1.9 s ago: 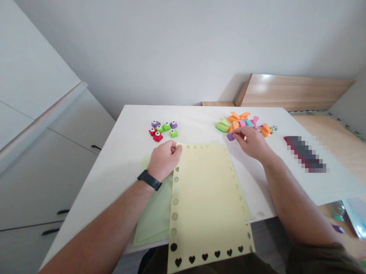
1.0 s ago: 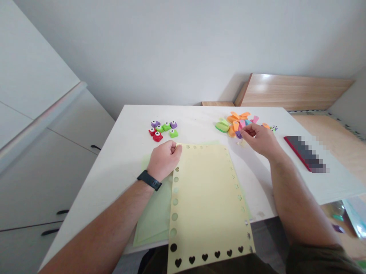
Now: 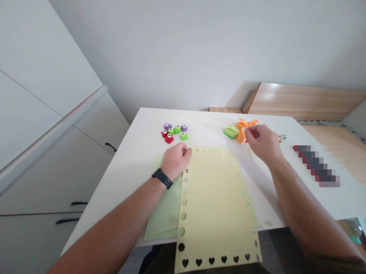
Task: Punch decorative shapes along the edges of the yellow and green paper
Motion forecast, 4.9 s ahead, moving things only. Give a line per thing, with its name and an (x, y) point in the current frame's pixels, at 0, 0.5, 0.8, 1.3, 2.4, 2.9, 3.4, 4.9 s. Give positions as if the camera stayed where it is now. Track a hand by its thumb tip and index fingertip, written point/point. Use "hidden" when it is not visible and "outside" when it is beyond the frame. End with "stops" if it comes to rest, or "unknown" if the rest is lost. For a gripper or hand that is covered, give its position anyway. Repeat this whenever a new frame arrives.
small green craft punch: (184, 136) (184, 136) (187, 135) (217, 143) (219, 146) stops
right hand: (247, 132)/(247, 133) (181, 139)/(182, 133) (187, 136)/(187, 133) (221, 144)/(216, 141) (225, 147)/(218, 145) (225, 147)/(218, 144) (225, 146)/(218, 144) (225, 144)/(221, 144)

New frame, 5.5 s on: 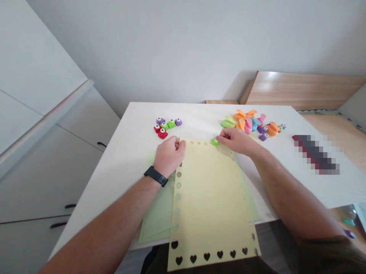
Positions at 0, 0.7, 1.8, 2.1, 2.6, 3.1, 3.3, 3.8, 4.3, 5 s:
small green craft punch: (215, 142) (215, 141) (215, 142) (215, 141) (215, 141) (216, 139) (219, 138) (234, 132) (252, 136) (254, 137)
right hand: (218, 138)/(225, 143) (218, 138)/(224, 144) (217, 138)/(220, 142) (219, 139)/(220, 143) (217, 138)/(223, 145) (219, 138)/(218, 138) (221, 136)/(220, 137) (236, 131)/(236, 133) (254, 131)/(256, 134) (232, 128)/(233, 128)

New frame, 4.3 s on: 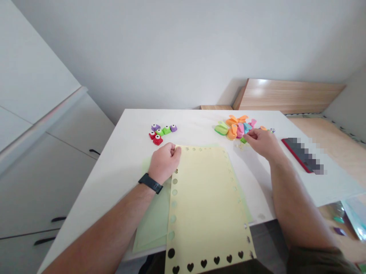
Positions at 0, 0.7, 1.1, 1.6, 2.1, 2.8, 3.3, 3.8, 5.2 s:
small red craft punch: (158, 140) (158, 140) (158, 140) (160, 141) (202, 138) (214, 143) stops
right hand: (245, 136)/(247, 139) (225, 133)/(226, 134) (169, 136)/(168, 132) (162, 140)/(161, 138) (204, 138)/(207, 137) (215, 142)/(220, 143) (214, 145)/(220, 145) stops

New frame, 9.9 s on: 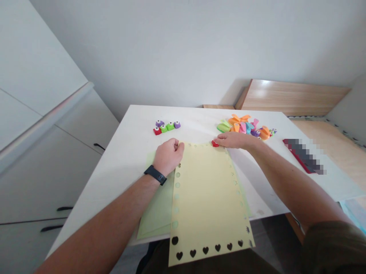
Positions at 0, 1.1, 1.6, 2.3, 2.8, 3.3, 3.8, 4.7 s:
small red craft punch: (216, 143) (215, 143) (215, 144) (216, 144) (216, 143) (216, 139) (215, 139) (221, 136)
yellow paper with punched edges: (209, 195) (209, 195) (209, 195) (209, 195) (210, 195) (216, 193) (218, 193) (215, 195)
right hand: (214, 141)/(219, 146) (213, 143)/(220, 147) (212, 143)/(221, 148) (213, 141)/(220, 147) (216, 143)/(217, 141) (217, 139)/(216, 140) (217, 138)/(214, 139) (222, 133)/(221, 135)

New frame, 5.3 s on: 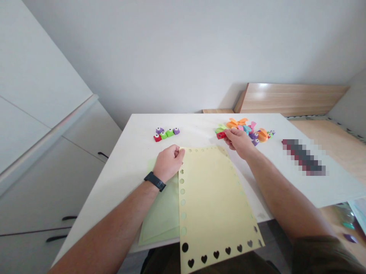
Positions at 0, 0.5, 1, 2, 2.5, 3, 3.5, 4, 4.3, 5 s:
small red craft punch: (221, 135) (224, 134) (227, 136) (232, 144) hidden hidden hidden hidden hidden hidden
left hand: (185, 150)/(182, 157) (185, 150)/(182, 157) (185, 150)/(182, 156) (190, 155)/(185, 160) (192, 155)/(187, 160) (190, 155)/(185, 160) (189, 155)/(183, 161) stops
right hand: (223, 130)/(225, 137) (227, 130)/(229, 135) (229, 131)/(230, 136) (233, 141)/(235, 143) (226, 143)/(225, 142) (223, 154)/(222, 154) (226, 153)/(223, 154) (218, 151)/(215, 152) (216, 146)/(212, 148) (222, 146)/(218, 143)

